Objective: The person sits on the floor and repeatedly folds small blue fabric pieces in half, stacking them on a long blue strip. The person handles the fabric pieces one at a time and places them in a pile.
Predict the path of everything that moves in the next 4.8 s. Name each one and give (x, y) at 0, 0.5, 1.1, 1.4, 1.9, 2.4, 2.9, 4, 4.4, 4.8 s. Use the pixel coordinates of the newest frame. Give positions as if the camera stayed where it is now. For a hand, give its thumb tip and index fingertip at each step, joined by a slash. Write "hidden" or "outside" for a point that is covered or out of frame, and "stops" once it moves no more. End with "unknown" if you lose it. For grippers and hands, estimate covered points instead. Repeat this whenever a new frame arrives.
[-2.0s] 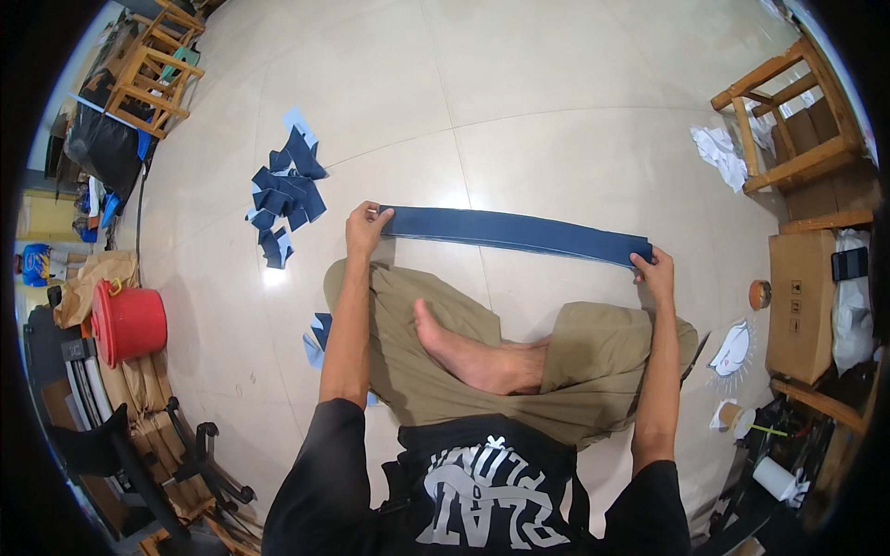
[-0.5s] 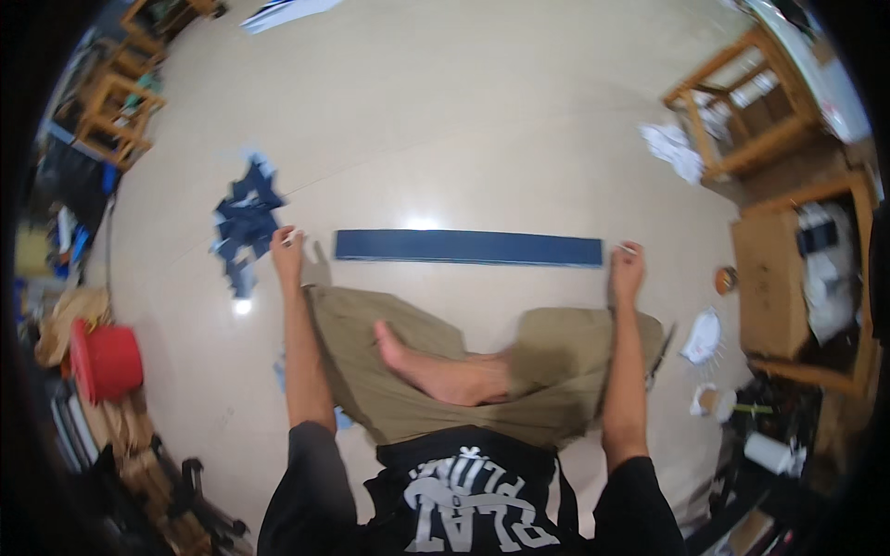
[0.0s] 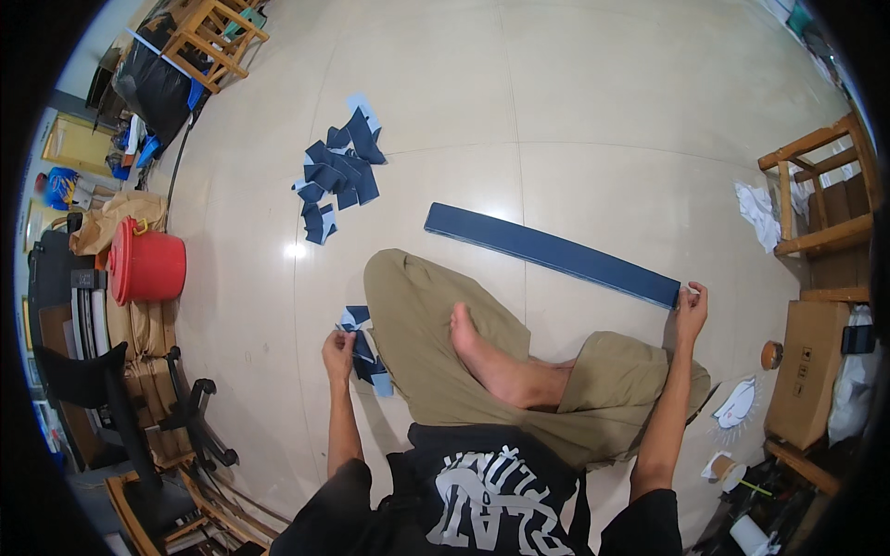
blue fabric strip: (356, 325) (300, 323) (454, 352) (505, 406) (568, 412) (568, 256) (556, 254) stops
left hand: (353, 332)/(350, 336) (310, 304)/(304, 299) (480, 362)/(478, 336) (459, 437)/(471, 435) (442, 454)/(449, 447) (454, 224)/(448, 223) (434, 221)/(424, 209) (430, 214)/(421, 209) (335, 231)/(319, 226) (364, 352)/(361, 354)
right hand: (684, 288)/(690, 283) (569, 317)/(568, 309) (529, 326)/(504, 298) (642, 312)/(624, 284) (721, 343)/(717, 331) (683, 285)/(685, 284) (671, 291)/(676, 291) (675, 293)/(677, 296) (679, 288)/(681, 287) (685, 282)/(684, 282)

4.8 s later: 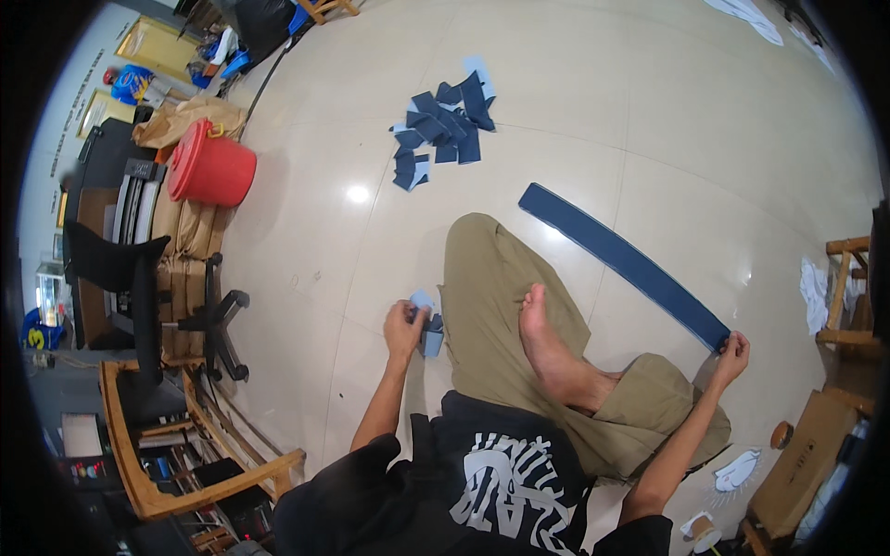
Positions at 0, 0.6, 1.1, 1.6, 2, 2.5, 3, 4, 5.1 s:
blue fabric strip: (430, 328) (514, 299) (551, 330) (532, 324) (604, 367) (655, 346) (660, 266) stops
blue fabric strip: (410, 168) (410, 168) (410, 168) (410, 168) (410, 168) (410, 168) (410, 168) (410, 168) (430, 170)
left hand: (418, 308)/(413, 310) (541, 344)/(537, 332) (548, 336)/(552, 327) (558, 339)/(551, 325) (568, 378)/(568, 352) (518, 306)/(517, 298) (534, 200)/(534, 189) (523, 195)/(522, 179) (454, 216)/(441, 200)
right hand: (734, 332)/(733, 332) (552, 337)/(556, 304) (617, 363)/(591, 331) (597, 365)/(603, 354) (642, 349)/(627, 323) (747, 387)/(750, 362) (720, 335)/(723, 330) (719, 342)/(733, 332) (738, 357)/(746, 351)

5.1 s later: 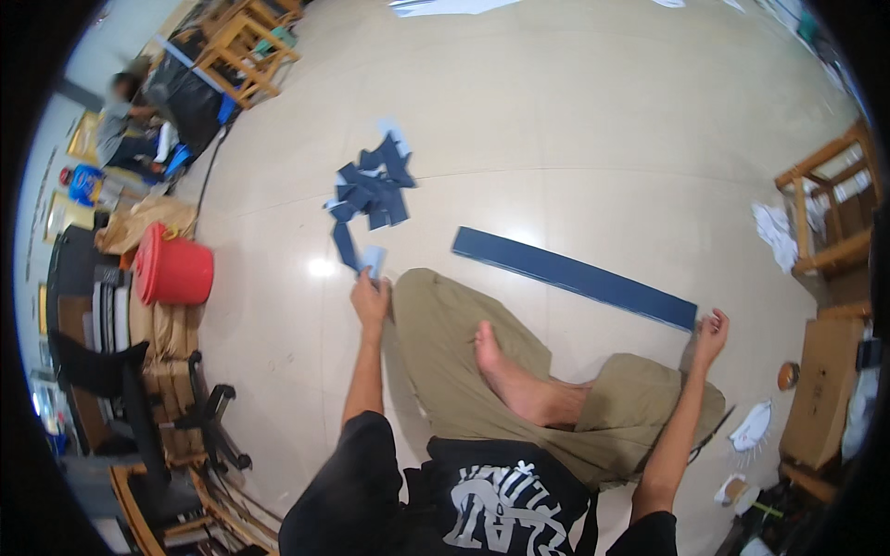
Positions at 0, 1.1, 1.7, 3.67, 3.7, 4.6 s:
blue fabric strip: (348, 245) (539, 395) (575, 392) (573, 283) (576, 284) (564, 274)
blue fabric strip: (357, 196) (357, 196) (357, 196) (357, 196) (357, 196) (331, 234)
left hand: (385, 279)/(370, 268) (503, 395)/(504, 362) (462, 434)/(473, 423) (444, 238)/(435, 226) (445, 238)/(435, 225) (331, 263)/(331, 264)
right hand: (706, 317)/(713, 309) (524, 369)/(493, 351) (715, 353)/(710, 320) (695, 313)/(697, 313) (698, 315)/(700, 315) (651, 318)/(653, 313)

